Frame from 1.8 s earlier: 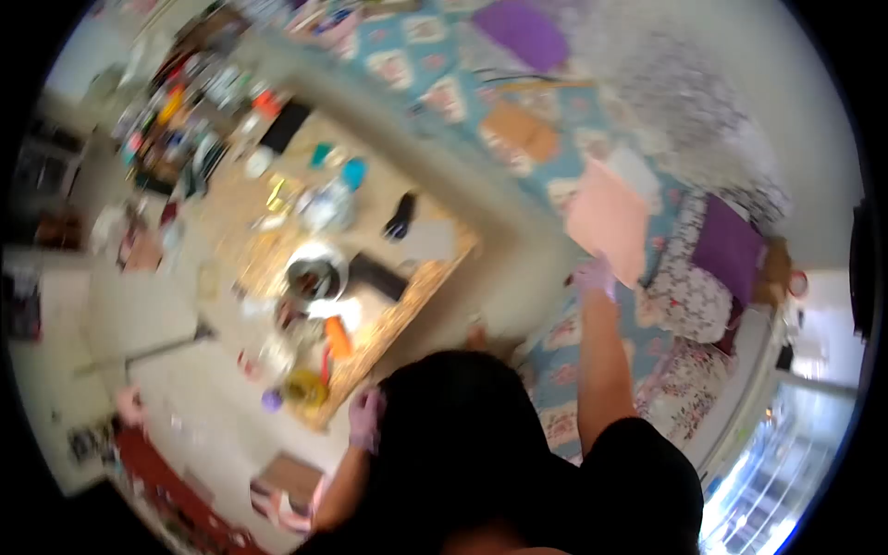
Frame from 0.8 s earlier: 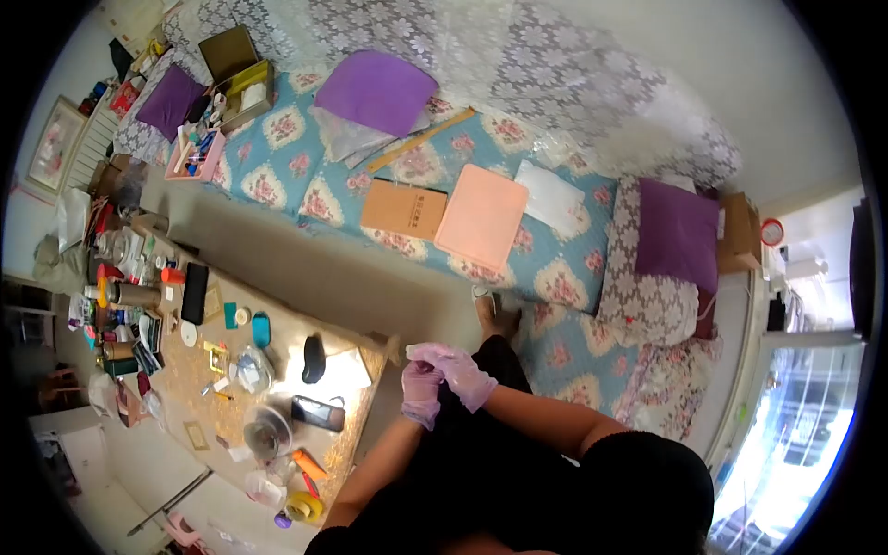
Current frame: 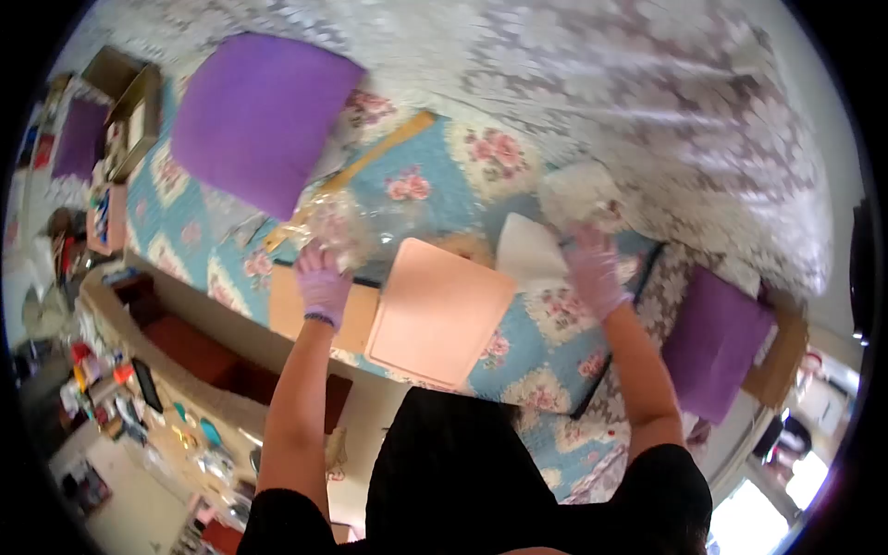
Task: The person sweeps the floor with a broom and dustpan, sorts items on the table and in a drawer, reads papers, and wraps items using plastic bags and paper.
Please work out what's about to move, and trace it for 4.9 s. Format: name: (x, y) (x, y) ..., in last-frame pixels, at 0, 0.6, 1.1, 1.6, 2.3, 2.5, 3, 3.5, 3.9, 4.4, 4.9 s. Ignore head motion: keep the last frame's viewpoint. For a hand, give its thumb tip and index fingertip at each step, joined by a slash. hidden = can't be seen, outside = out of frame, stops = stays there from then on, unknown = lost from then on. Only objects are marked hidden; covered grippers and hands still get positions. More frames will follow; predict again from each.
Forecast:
white plastic wrapping: (534, 250) (595, 191) (279, 538) outside outside outside outside outside outside outside outside
clear plastic wrapper: (354, 229) (320, 225) outside outside hidden hidden hidden hidden hidden hidden hidden
left hand: (349, 271)/(331, 250) (313, 258)/(310, 241) outside/(300, 546) outside outside outside outside outside outside outside outside
right hand: (573, 266)/(563, 240) (614, 215)/(621, 178) outside/(269, 536) outside outside outside outside outside outside outside/(225, 554) outside

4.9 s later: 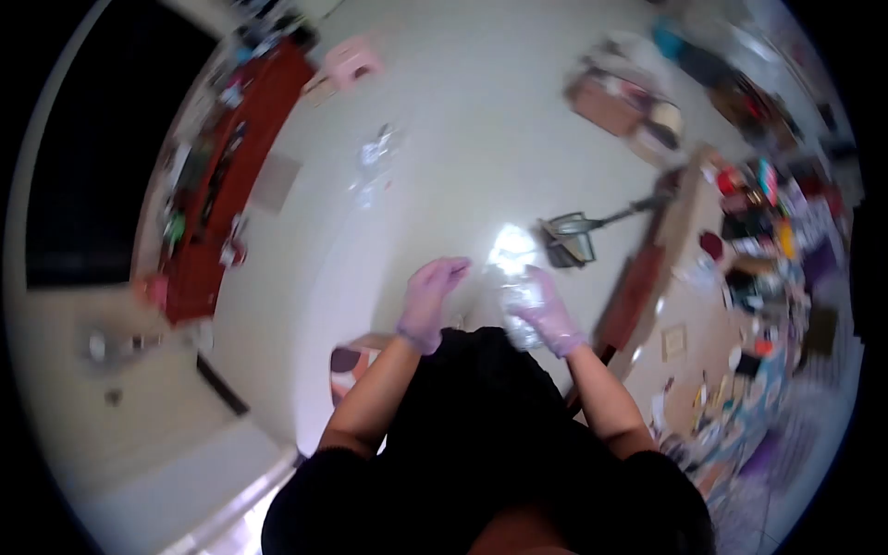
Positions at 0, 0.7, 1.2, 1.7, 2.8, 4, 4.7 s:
white plastic wrapping: (520, 308) (462, 380) (526, 443) (564, 439) (544, 332) (545, 325) (549, 324)
red-brown wooden drawer: (630, 297) (630, 297) (630, 297) (630, 297) (636, 296) (618, 276) (621, 276)
left hand: (451, 266)/(462, 262) (503, 345)/(497, 351) (536, 444)/(555, 443) (578, 443)/(581, 437) (568, 313)/(551, 327) (558, 320)/(555, 318) (560, 319)/(556, 317)
right hand: (513, 310)/(531, 270) (515, 368)/(522, 354) (616, 451)/(618, 443) (662, 454)/(662, 448) (619, 324)/(621, 322) (638, 269)/(638, 271) (633, 269)/(633, 270)

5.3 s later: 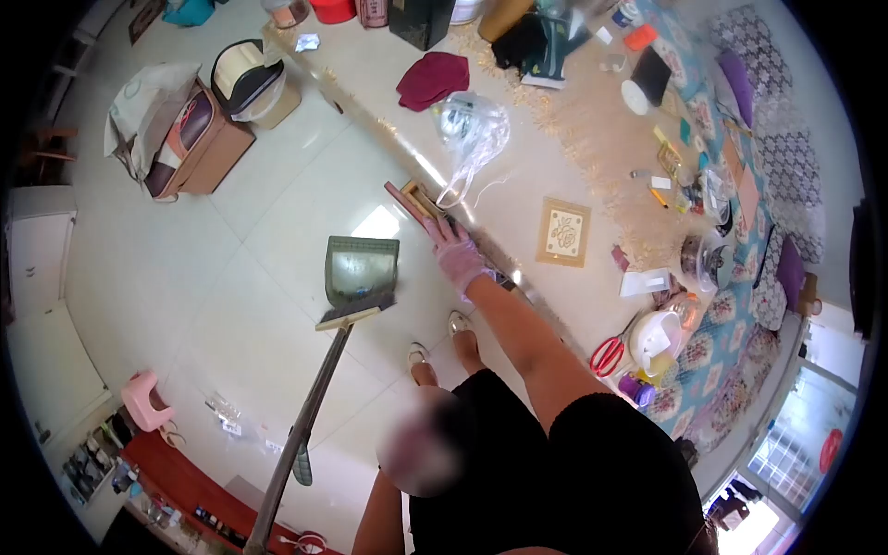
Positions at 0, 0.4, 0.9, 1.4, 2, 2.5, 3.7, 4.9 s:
white plastic wrapping: (434, 455) (448, 447) (437, 441) (414, 462) (386, 273) (551, 368) outside outside
red-brown wooden drawer: (437, 233) (464, 239) hidden hidden hidden hidden hidden hidden
handwritten paper note: (307, 43) (307, 43) (307, 43) (307, 43) (351, 79) (460, 183) (560, 325) (513, 412)
left hand: (435, 429)/(432, 428) (449, 419)/(445, 415) (392, 399)/(396, 409) (355, 406)/(358, 413) (323, 248)/(327, 248) (481, 202)/(511, 205) outside outside
right hand: (441, 254)/(437, 243) (476, 246)/(478, 239) (459, 369)/(436, 359) (386, 208)/(382, 183) (325, 75)/(323, 80) (566, 184)/(575, 86) unknown

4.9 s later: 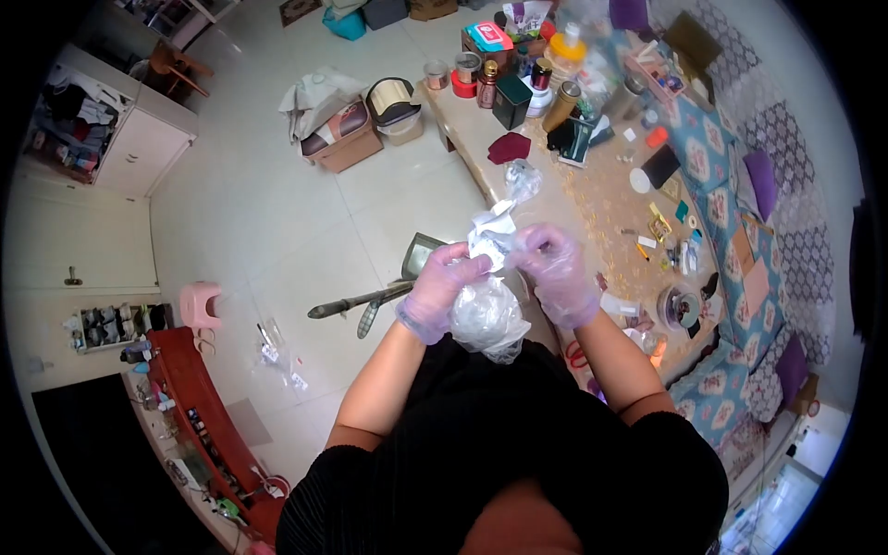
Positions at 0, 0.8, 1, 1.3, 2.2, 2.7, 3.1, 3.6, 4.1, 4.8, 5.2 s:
white plastic wrapping: (488, 319) (491, 323) (482, 325) (460, 301) (469, 304) (467, 303) (464, 302) (458, 302) (451, 300) (442, 300) (442, 302)
handwritten paper note: (491, 236) (510, 227) (515, 229) (516, 236) (508, 238) (502, 238) (498, 237) (493, 238) (486, 237) (479, 238) (478, 239)
left hand: (486, 260)/(490, 256) (496, 274)/(497, 271) (490, 277)/(493, 268) (475, 251)/(476, 246) (479, 254)/(477, 256) (474, 255)/(471, 255) (471, 253)/(468, 254) (465, 254)/(463, 251) (456, 255)/(454, 250) (448, 256)/(446, 251) (446, 259)/(443, 253)
right hand: (519, 250)/(525, 247) (565, 203)/(546, 200) (559, 195)/(548, 193) (550, 192)/(542, 200) (540, 189)/(528, 195) (529, 193)/(519, 197) (524, 193)/(514, 196) (518, 193)/(510, 197) (509, 193)/(504, 200) (499, 194)/(495, 199) (498, 195)/(493, 203)

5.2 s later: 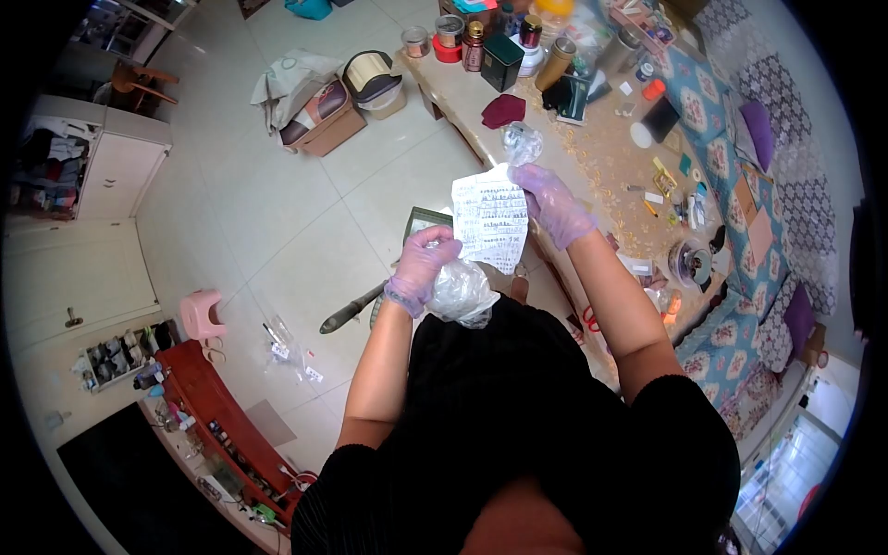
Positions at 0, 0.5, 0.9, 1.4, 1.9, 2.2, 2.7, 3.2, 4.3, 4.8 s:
white plastic wrapping: (462, 293) (461, 294) (457, 290) (453, 290) (458, 291) (475, 275) (518, 238) (535, 231) (518, 234) (522, 204)
handwritten paper note: (490, 218) (490, 219) (486, 220) (481, 220) (487, 223) (499, 207) (537, 176) (544, 170) hidden hidden
left hand: (461, 246)/(457, 240) (459, 245)/(455, 241) (455, 244)/(453, 240) (452, 245)/(450, 240) (456, 245)/(456, 240) (471, 231)/(467, 227) (510, 199)/(506, 196) (527, 194)/(522, 191) (494, 195)/(492, 192) (501, 183)/(520, 187)
right hand: (512, 171)/(506, 179) (513, 172)/(509, 182) (511, 174)/(509, 182) (512, 176)/(507, 178) (520, 179)/(515, 183) (524, 162)/(519, 169) (557, 135)/(545, 142) (566, 156)/(548, 164) (556, 188)/(548, 183) (526, 219)/(527, 166)

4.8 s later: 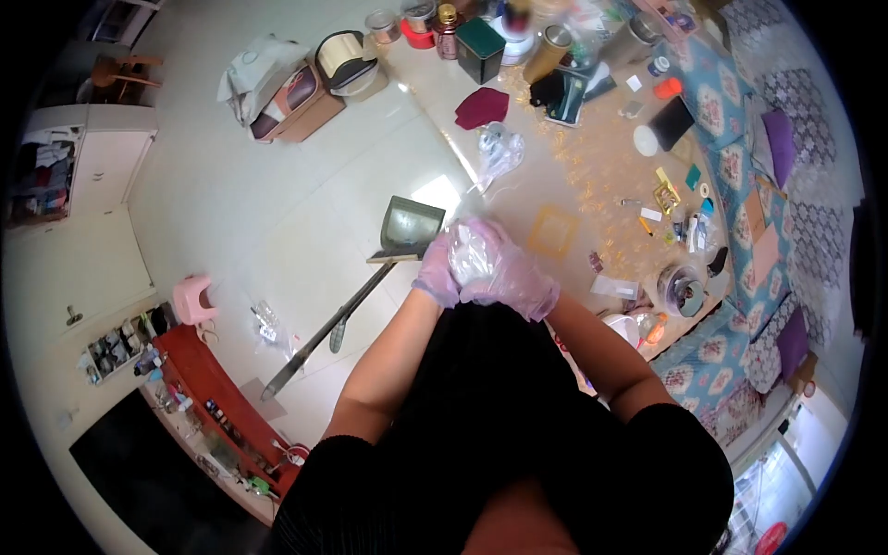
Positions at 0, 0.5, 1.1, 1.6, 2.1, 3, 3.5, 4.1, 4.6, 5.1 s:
white plastic wrapping: (472, 255) (542, 243) (542, 225) (569, 242) (476, 239) (467, 324) (479, 351) (501, 315) (545, 245) (586, 234)
translucent plastic bag with handles: (498, 150) (502, 145) (498, 145) (512, 182) (477, 187) (463, 310) (458, 320) (484, 290) (517, 227) (565, 215)
left hand: (455, 221)/(477, 225) (505, 158)/(495, 155) (495, 150)/(499, 148) (502, 181)/(512, 167) (505, 314)/(441, 235) (471, 381)/(453, 371) (459, 316)/(469, 328) (475, 279)/(489, 287) (550, 256)/(551, 248) (586, 235)/(585, 230)
right hand: (469, 283)/(477, 216) (536, 239)/(543, 209) (540, 218)/(543, 188) (568, 231)/(566, 208) (521, 213)/(470, 196) (466, 354)/(456, 334) (454, 338)/(447, 325) (547, 280)/(545, 265) (548, 231)/(553, 213) (588, 229)/(583, 218)

